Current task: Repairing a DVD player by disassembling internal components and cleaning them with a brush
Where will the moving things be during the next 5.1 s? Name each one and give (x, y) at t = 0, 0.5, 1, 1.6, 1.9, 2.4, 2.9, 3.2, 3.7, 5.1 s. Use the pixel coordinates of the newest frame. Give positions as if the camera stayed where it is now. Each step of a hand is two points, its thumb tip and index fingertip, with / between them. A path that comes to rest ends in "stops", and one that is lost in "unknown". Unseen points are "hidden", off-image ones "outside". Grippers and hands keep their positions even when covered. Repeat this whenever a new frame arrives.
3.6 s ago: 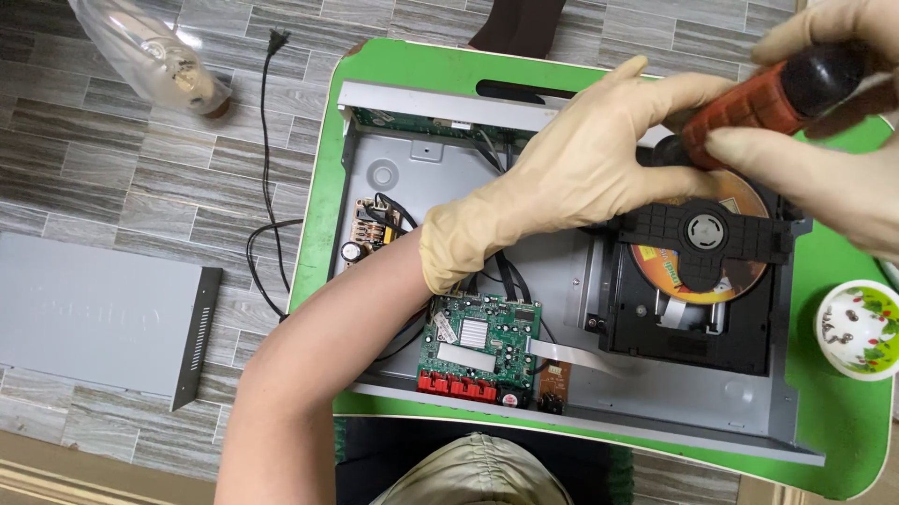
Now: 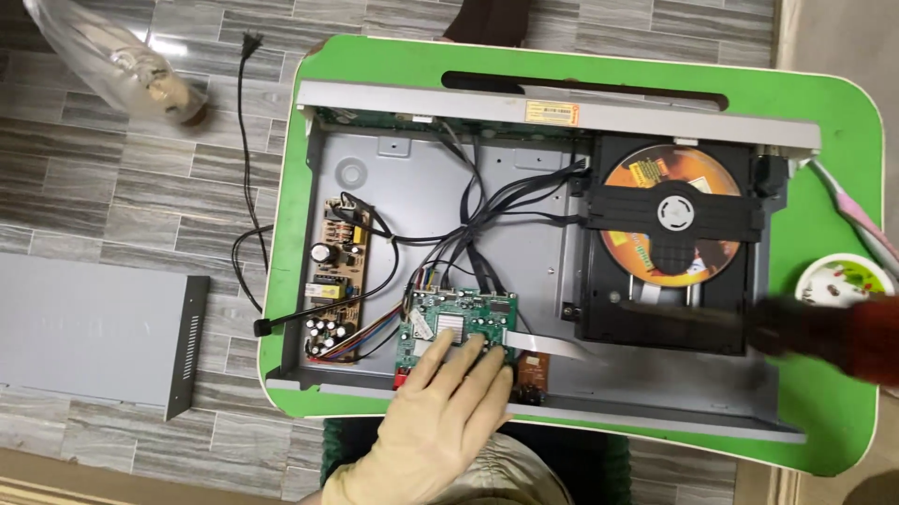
orange and black screwdriver: hidden (683, 236) (682, 233) (686, 238) (683, 241) (659, 258) (642, 255) (652, 276) (660, 270) (646, 279)
left hand: (511, 413)/(508, 371) (503, 415)/(511, 380) (505, 414)/(514, 381) (506, 413)/(515, 383) (506, 413)/(515, 383) (496, 436)/(503, 387) (570, 288)/(620, 213) (599, 313)/(658, 282) (614, 316)/(657, 276) (598, 320)/(659, 265)

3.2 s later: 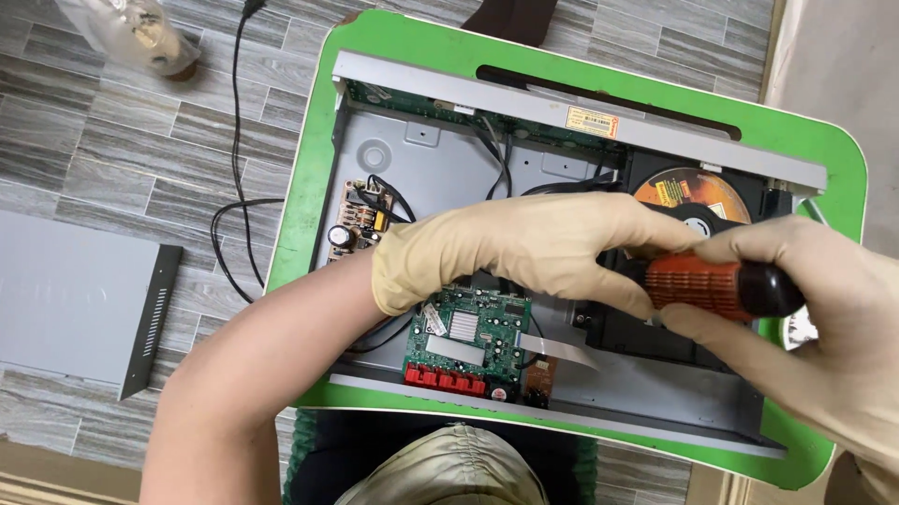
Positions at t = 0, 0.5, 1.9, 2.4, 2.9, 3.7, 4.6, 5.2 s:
orange and black screwdriver: (688, 283) (691, 278) (678, 286) (677, 290) (679, 280) (680, 289) (692, 275) (701, 263)
left hand: (640, 315)/(701, 289) (650, 319)/(695, 283) (627, 322)/(695, 273) (630, 320)/(697, 267) (634, 322)/(696, 270) (641, 323)/(690, 266) (653, 322)/(695, 264) (657, 304)/(683, 238)
right hand: (684, 324)/(708, 252) (705, 308)/(754, 238) (698, 346)/(705, 286) (740, 348)/(722, 264) (726, 329)/(753, 233) (744, 347)/(713, 259) (716, 320)/(758, 227) (711, 307)/(768, 196)

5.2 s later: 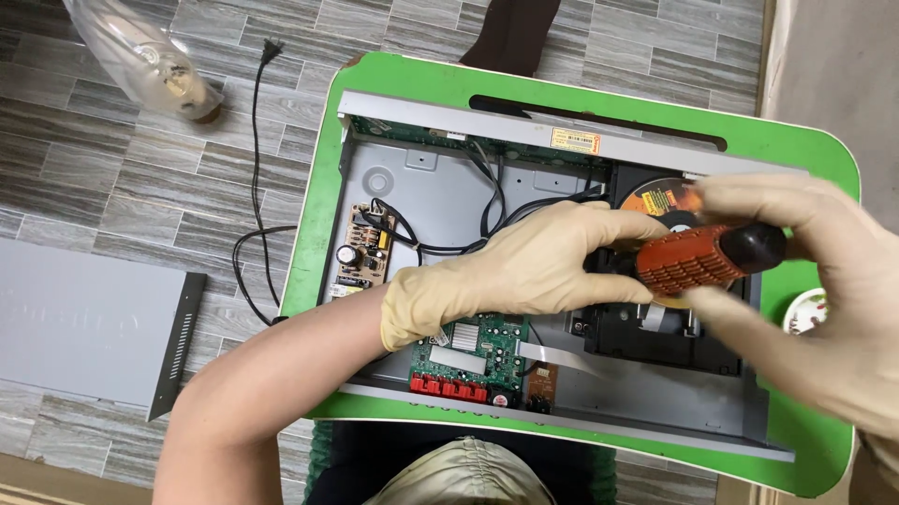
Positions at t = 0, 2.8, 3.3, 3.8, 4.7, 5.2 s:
orange and black screwdriver: (678, 261) hidden hidden (785, 356) (704, 325) (706, 329)
left hand: (640, 301)/(663, 240) (841, 329)/(844, 324) (830, 269)/(845, 273) (496, 389)/(521, 353) (540, 415)/(548, 372) (543, 412)/(549, 371)

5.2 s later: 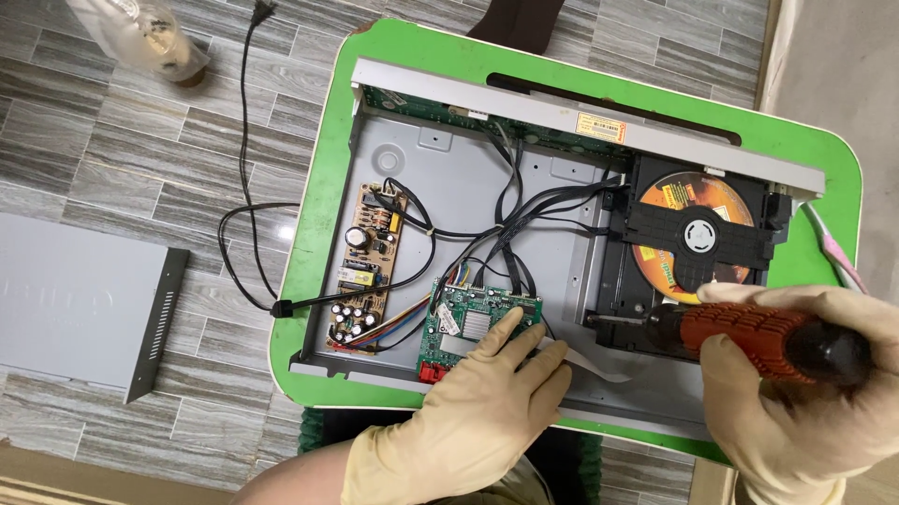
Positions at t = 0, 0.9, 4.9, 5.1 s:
orange and black screwdriver: (730, 334) (731, 341) (797, 386) (757, 375)
left hand: (553, 409)/(559, 367) (550, 414)/(555, 375) (561, 379)/(565, 339) (566, 385)/(563, 348)
right hand: (730, 333)/(820, 304) (733, 345)/(835, 314) (827, 399)/(825, 382) (805, 390)/(796, 339)

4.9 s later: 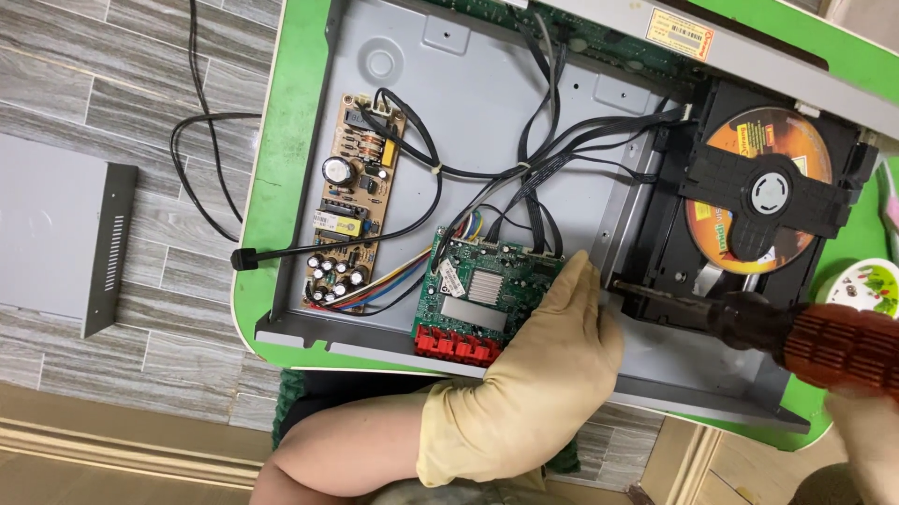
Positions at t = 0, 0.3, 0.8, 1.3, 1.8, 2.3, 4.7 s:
orange and black screwdriver: (801, 337) (797, 347) (809, 324) (803, 327) (786, 323) (784, 330) hidden
left hand: (576, 343)/(587, 299) (580, 349)/(582, 308) (578, 350)/(577, 315) (582, 352)/(581, 318) (581, 349)/(577, 320) (591, 369)/(582, 305) (589, 266)/(575, 275)
right hand: (828, 351)/(833, 336) (857, 373)/(854, 311) (898, 315)/(868, 322) (875, 357)/(887, 356) (852, 363)/(868, 355) (841, 359)/(846, 314) unknown

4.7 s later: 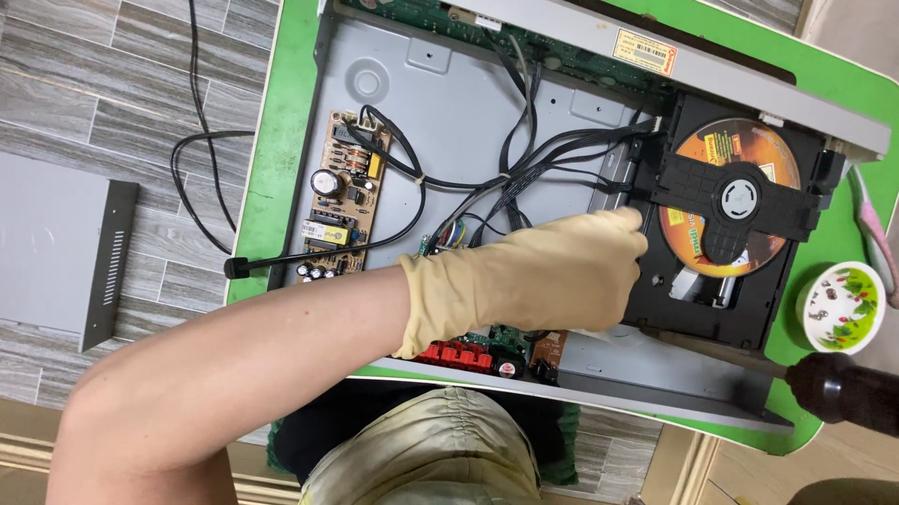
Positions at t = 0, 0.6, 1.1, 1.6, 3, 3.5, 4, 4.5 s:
orange and black screwdriver: hidden hidden (786, 338) (779, 334) (764, 340) (757, 337) (751, 339) (768, 320)
left hand: (575, 277)/(562, 286) (592, 255)/(568, 271) (579, 282)/(568, 276) (561, 272)/(559, 280) (574, 282)/(565, 282) (704, 355)/(793, 315) (700, 363)/(778, 315) (698, 362)/(763, 315)

